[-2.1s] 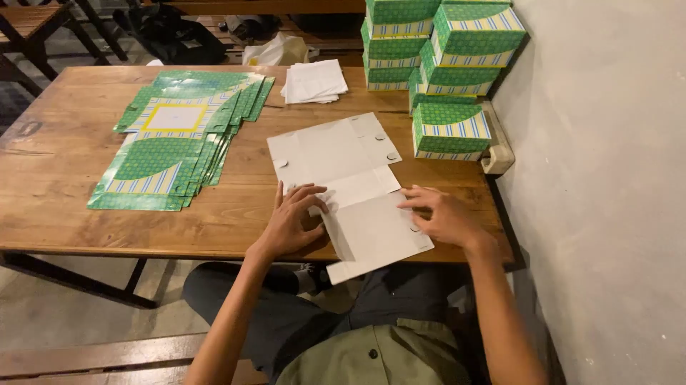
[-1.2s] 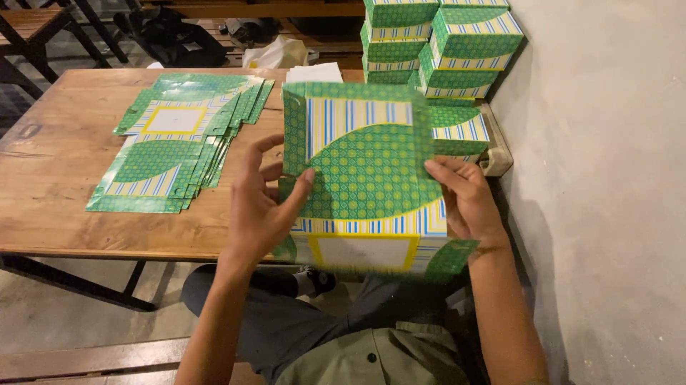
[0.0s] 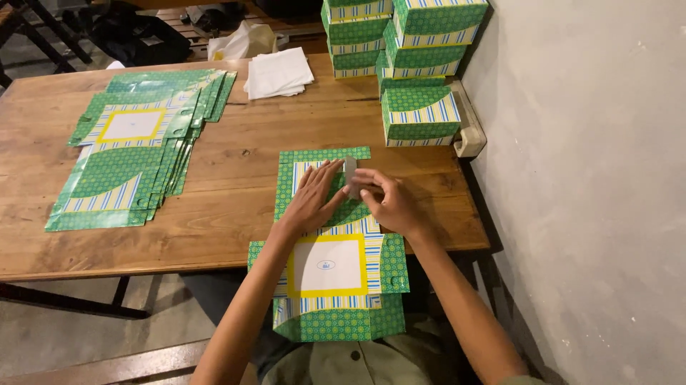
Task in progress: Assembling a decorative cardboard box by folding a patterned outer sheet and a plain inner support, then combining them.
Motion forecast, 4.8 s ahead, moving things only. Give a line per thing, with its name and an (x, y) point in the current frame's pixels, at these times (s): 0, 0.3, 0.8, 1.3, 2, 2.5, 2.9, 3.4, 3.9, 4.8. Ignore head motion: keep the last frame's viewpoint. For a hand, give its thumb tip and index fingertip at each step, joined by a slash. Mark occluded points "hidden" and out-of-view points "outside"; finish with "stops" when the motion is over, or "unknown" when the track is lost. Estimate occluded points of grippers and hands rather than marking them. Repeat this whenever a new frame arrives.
left hand: (354, 190)/(346, 164) (354, 198)/(351, 170) (356, 197)/(353, 170) (354, 196)/(351, 171) (350, 197)/(351, 173) (351, 197)/(351, 173) (315, 164)/(315, 145) (307, 169)/(286, 151) (311, 175)/(290, 150) (294, 154)/(288, 140)
right hand: (363, 193)/(351, 174) (360, 179)/(358, 167) (355, 163)/(366, 163) (351, 194)/(352, 157) (357, 168)/(357, 160) (356, 179)/(356, 160) (351, 197)/(353, 159) (361, 175)/(336, 162) (347, 163)/(339, 163) (329, 169)/(328, 153)

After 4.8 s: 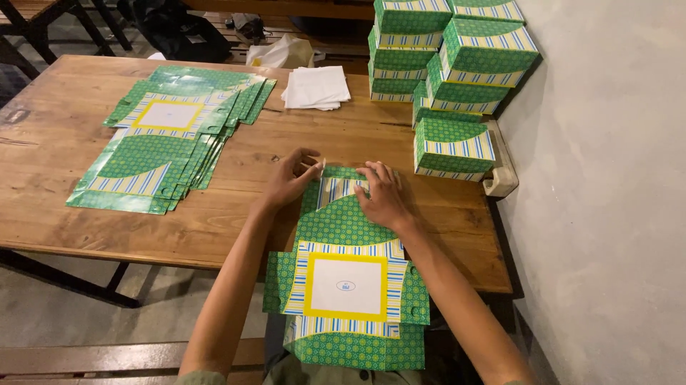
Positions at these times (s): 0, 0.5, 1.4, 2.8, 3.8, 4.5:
left hand: (324, 167)/(320, 153) (323, 171)/(320, 160) (317, 163)/(312, 156) (313, 171)/(312, 145) (322, 208)/(324, 165) (322, 209)/(319, 165)
right hand: (355, 187)/(356, 171) (355, 186)/(356, 171) (357, 187)/(359, 172) (357, 186)/(358, 172) (336, 203)/(330, 189) (337, 204)/(331, 189)

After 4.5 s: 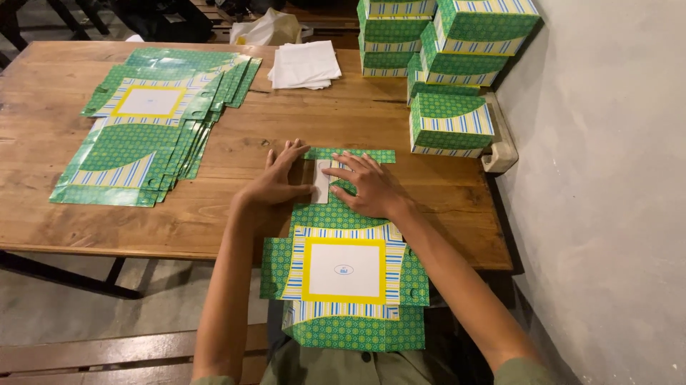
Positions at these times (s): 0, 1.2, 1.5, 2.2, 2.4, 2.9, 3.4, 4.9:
left hand: (315, 193)/(310, 147) (319, 189)/(302, 145) (313, 206)/(304, 140) (313, 179)/(300, 139) (315, 169)/(300, 138) (316, 168)/(303, 136) (317, 192)/(310, 142) (302, 168)/(303, 150)
right hand: (330, 187)/(323, 172) (331, 187)/(324, 173) (331, 187)/(324, 172) (331, 187)/(324, 172) (331, 189)/(325, 173) (332, 187)/(326, 172) (333, 187)/(324, 172) (379, 172)/(387, 175)

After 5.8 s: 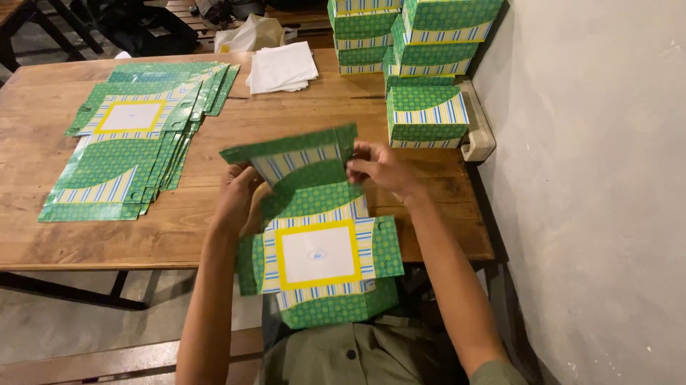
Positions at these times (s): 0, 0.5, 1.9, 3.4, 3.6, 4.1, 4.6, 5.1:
green patterned flat cardboard box blank: (314, 221) (326, 212) (310, 192) stops
left hand: (268, 168)/(268, 170) (281, 165)/(270, 156) (339, 219)/(332, 181) (339, 194)/(328, 145) (335, 177)/(329, 147) (334, 180)/(326, 144) stops
right hand: (348, 167)/(343, 162) (362, 144)/(367, 159) (368, 202)/(369, 188) (355, 202)/(358, 188) (346, 193)/(339, 190) (332, 168)/(324, 151) (335, 181)/(333, 154) (337, 199)/(334, 154)

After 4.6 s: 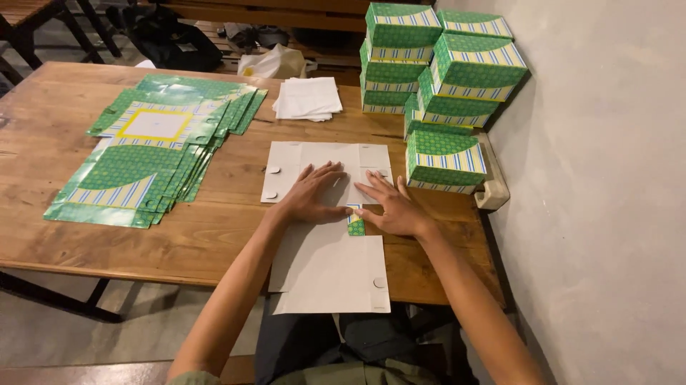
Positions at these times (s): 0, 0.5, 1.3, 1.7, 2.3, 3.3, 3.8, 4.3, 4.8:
right hand: (354, 212)/(353, 186) (354, 230)/(354, 186) (357, 221)/(354, 188) (357, 234)/(354, 190) (356, 211)/(355, 190) (354, 227)/(354, 190) (359, 207)/(356, 189) (355, 224)/(354, 190) (359, 205)/(354, 190)

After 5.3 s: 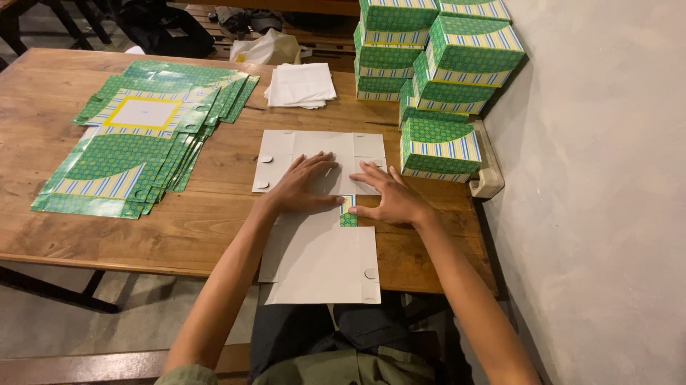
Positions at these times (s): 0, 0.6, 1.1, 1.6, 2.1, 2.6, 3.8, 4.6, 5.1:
left hand: (342, 206)/(337, 166) (281, 225)/(257, 203) (285, 241)/(271, 213) (298, 228)/(303, 212) (300, 198)/(299, 181) (300, 211)/(299, 172) (298, 199)/(299, 171) (297, 197)/(299, 174) (299, 210)/(300, 177)
right hand: (347, 213)/(349, 178) (350, 213)/(350, 182) (351, 213)/(342, 185) (340, 202)/(315, 186) (305, 192)/(312, 170) (307, 196)/(313, 170) unknown

